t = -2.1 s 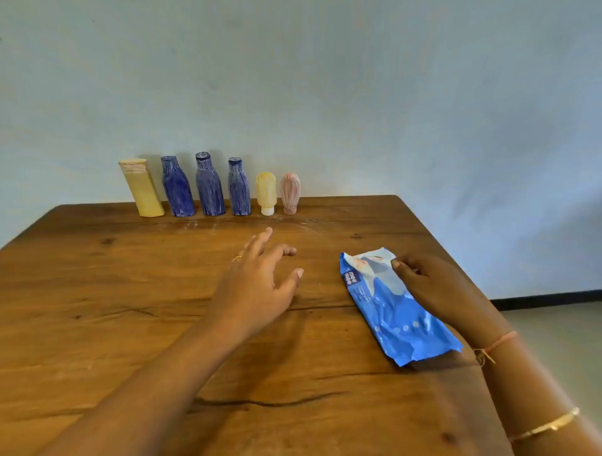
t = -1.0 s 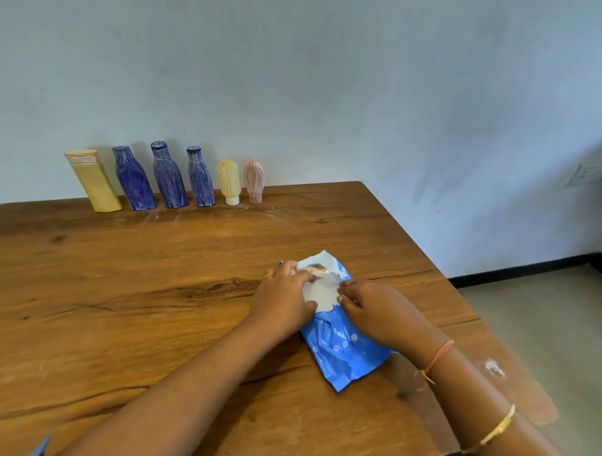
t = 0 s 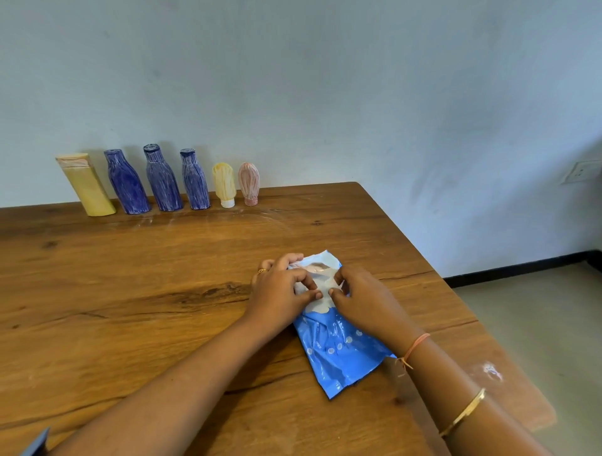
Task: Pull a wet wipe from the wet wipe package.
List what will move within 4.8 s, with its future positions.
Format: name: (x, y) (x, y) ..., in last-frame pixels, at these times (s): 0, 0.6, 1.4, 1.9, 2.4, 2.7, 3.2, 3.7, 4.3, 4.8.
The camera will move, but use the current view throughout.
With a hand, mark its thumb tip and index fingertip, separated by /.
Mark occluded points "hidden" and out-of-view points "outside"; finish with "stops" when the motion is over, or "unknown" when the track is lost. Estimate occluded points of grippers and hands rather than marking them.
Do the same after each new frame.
white wet wipe: hidden hidden (333, 289) (327, 292) (340, 274) (343, 272) (357, 250) (308, 271) (321, 257) (282, 252)
left hand: (322, 291)/(315, 288) (337, 285)/(329, 279) (324, 289)/(323, 286) (327, 280)/(324, 278) (338, 296)/(325, 252) (339, 314)/(328, 246) (345, 293)/(333, 239) (303, 260)/(308, 252) (344, 351)/(317, 291) (307, 320)/(298, 281)
right hand: (328, 285)/(329, 277) (327, 289)/(334, 294) (342, 279)/(333, 283) (330, 284)/(323, 277) (341, 259)/(348, 287) (357, 249)/(346, 258) (379, 220)/(367, 217) (302, 278)/(305, 242) (333, 267)/(317, 255) (294, 259)/(277, 244)

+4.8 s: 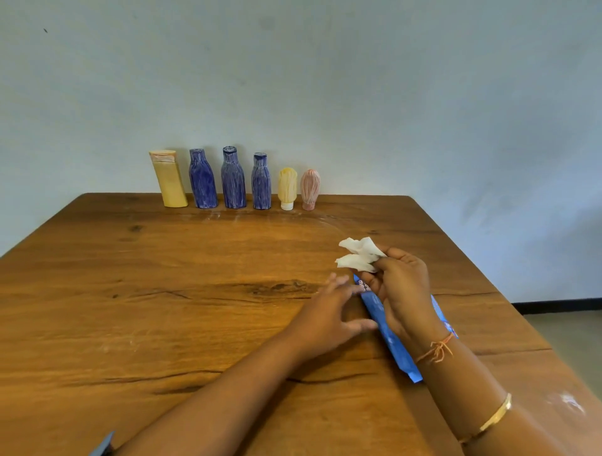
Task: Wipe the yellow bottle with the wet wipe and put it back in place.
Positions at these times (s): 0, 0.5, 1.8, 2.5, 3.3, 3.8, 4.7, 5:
blue wet wipe package: (393, 331) (410, 316) stops
white wet wipe: (361, 255) (280, 250) (298, 239) (285, 297) (297, 294) (307, 288) (286, 287) (281, 284)
tall flat yellow bottle: (169, 179) (169, 179) (228, 252) (267, 302) (278, 305) (282, 306) (286, 306) (291, 302)
left hand: (378, 323)/(365, 285) (176, 200)/(163, 190) (191, 238)/(189, 221) (262, 301)/(247, 271) (263, 332)/(255, 277) (263, 336)/(258, 277) (262, 336)/(259, 271) (270, 328)/(264, 267)
right hand: (371, 263)/(360, 247) (285, 248)/(282, 240) (305, 235)/(302, 231) (296, 295)/(283, 274) (306, 301)/(295, 266) (318, 296)/(308, 265) (302, 310)/(289, 264) (295, 311)/(283, 264)

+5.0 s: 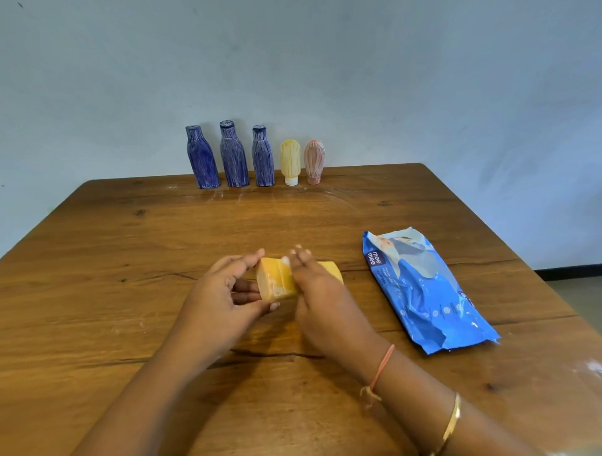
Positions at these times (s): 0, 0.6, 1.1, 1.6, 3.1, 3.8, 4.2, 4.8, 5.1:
white wet wipe: (286, 261) (282, 270) (319, 271) (308, 273) (287, 277) (294, 267) (292, 268) (295, 265) (296, 262)
tall flat yellow bottle: (297, 279) (297, 279) (294, 281) (290, 281) (288, 282) (287, 279) stops
left hand: (277, 306)/(266, 244) (281, 303)/(263, 246) (273, 308)/(256, 256) (270, 309)/(254, 257) (268, 302)/(252, 282) (275, 279)/(260, 294) (266, 284)/(259, 289) (254, 316)/(259, 263) (261, 293)/(257, 273)
right hand: (302, 288)/(287, 240) (299, 300)/(281, 248) (330, 298)/(317, 250) (326, 302)/(306, 254) (309, 299)/(284, 256) (315, 277)/(289, 249) (301, 279)/(286, 267) (304, 275)/(290, 266) (306, 272)/(292, 262)

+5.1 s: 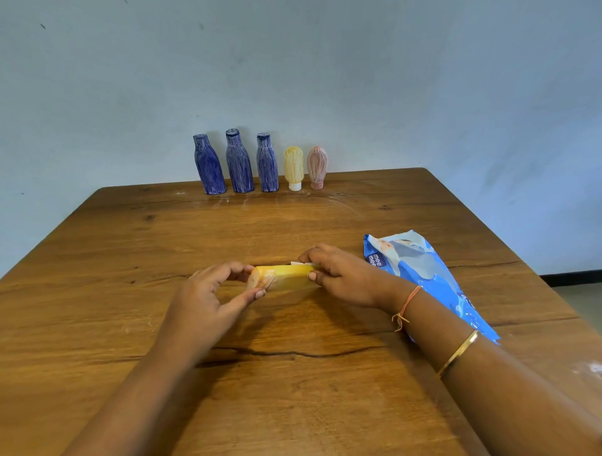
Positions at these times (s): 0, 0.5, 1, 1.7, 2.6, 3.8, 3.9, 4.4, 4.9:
white wet wipe: (297, 263) (251, 276) (254, 269) (282, 266) (250, 279) (289, 265) (289, 267) (307, 275) (264, 276)
tall flat yellow bottle: (290, 276) (298, 271) (299, 273) (291, 282) (299, 279) (285, 287) (286, 288) (287, 289) (296, 286)
left hand: (263, 293)/(258, 273) (265, 288)/(258, 272) (262, 292)/(257, 280) (263, 293)/(257, 290) (262, 288)/(256, 297) (261, 286)/(251, 282) (266, 303)/(246, 258) (264, 311)/(256, 268) (267, 304)/(258, 267)
right hand: (307, 273)/(293, 264) (271, 303)/(248, 252) (278, 297)/(254, 246) (305, 290)/(283, 243) (278, 317)/(249, 263) (286, 304)/(284, 254) (286, 306)/(284, 258) (302, 285)/(306, 243) (257, 327)/(264, 269)

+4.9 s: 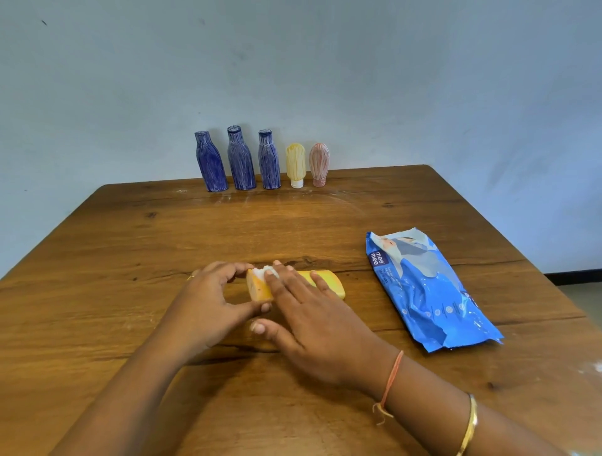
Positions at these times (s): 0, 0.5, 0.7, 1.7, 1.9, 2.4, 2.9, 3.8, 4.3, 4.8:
white wet wipe: (265, 274) (256, 277) (325, 264) (308, 260) (295, 262) (300, 262) (301, 262) (269, 264) (250, 265) (254, 266)
tall flat yellow bottle: (297, 284) (303, 282) (297, 282) (291, 275) (297, 274) (298, 278) (291, 273) (289, 273) (295, 264) (296, 265)
left hand: (268, 302)/(259, 264) (274, 298)/(265, 263) (278, 300)/(262, 261) (275, 298)/(265, 266) (276, 296)/(267, 268) (281, 297)/(273, 273) (278, 283)/(264, 274) (266, 292)/(259, 272) (265, 289)/(256, 284) (267, 291)/(258, 286)
right hand: (258, 324)/(265, 267) (245, 335)/(257, 267) (307, 290)/(324, 255) (292, 311)/(312, 252) (276, 317)/(295, 255) (286, 309)/(301, 255) (295, 299)/(301, 252) (295, 280)/(298, 254) (248, 320)/(252, 260) (237, 330)/(253, 260)

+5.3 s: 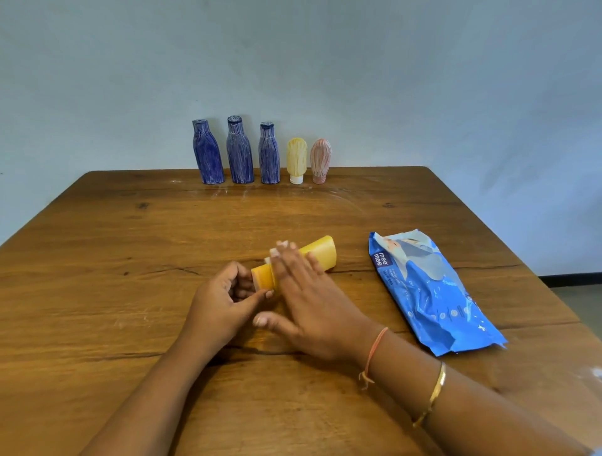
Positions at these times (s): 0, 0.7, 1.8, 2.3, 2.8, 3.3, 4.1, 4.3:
white wet wipe: (273, 255) (302, 245) (315, 253) (309, 243) (290, 250) (278, 262) (273, 211) (273, 225)
tall flat yellow bottle: (297, 261) (290, 269) (289, 265) (285, 266) (287, 266) (291, 268) (289, 266) (282, 254)
left hand: (270, 293)/(256, 287) (269, 295)/(255, 256) (274, 291)/(251, 254) (266, 276)/(257, 282) (265, 280)/(258, 289) (273, 286)/(259, 286) (295, 257)/(278, 222) (285, 244)/(272, 215)
right hand: (256, 315)/(272, 247) (281, 298)/(301, 241) (293, 312)/(313, 254) (296, 300)/(310, 240) (281, 317)/(294, 247) (273, 332)/(281, 256) (309, 243)/(276, 206) (306, 279)/(279, 221)

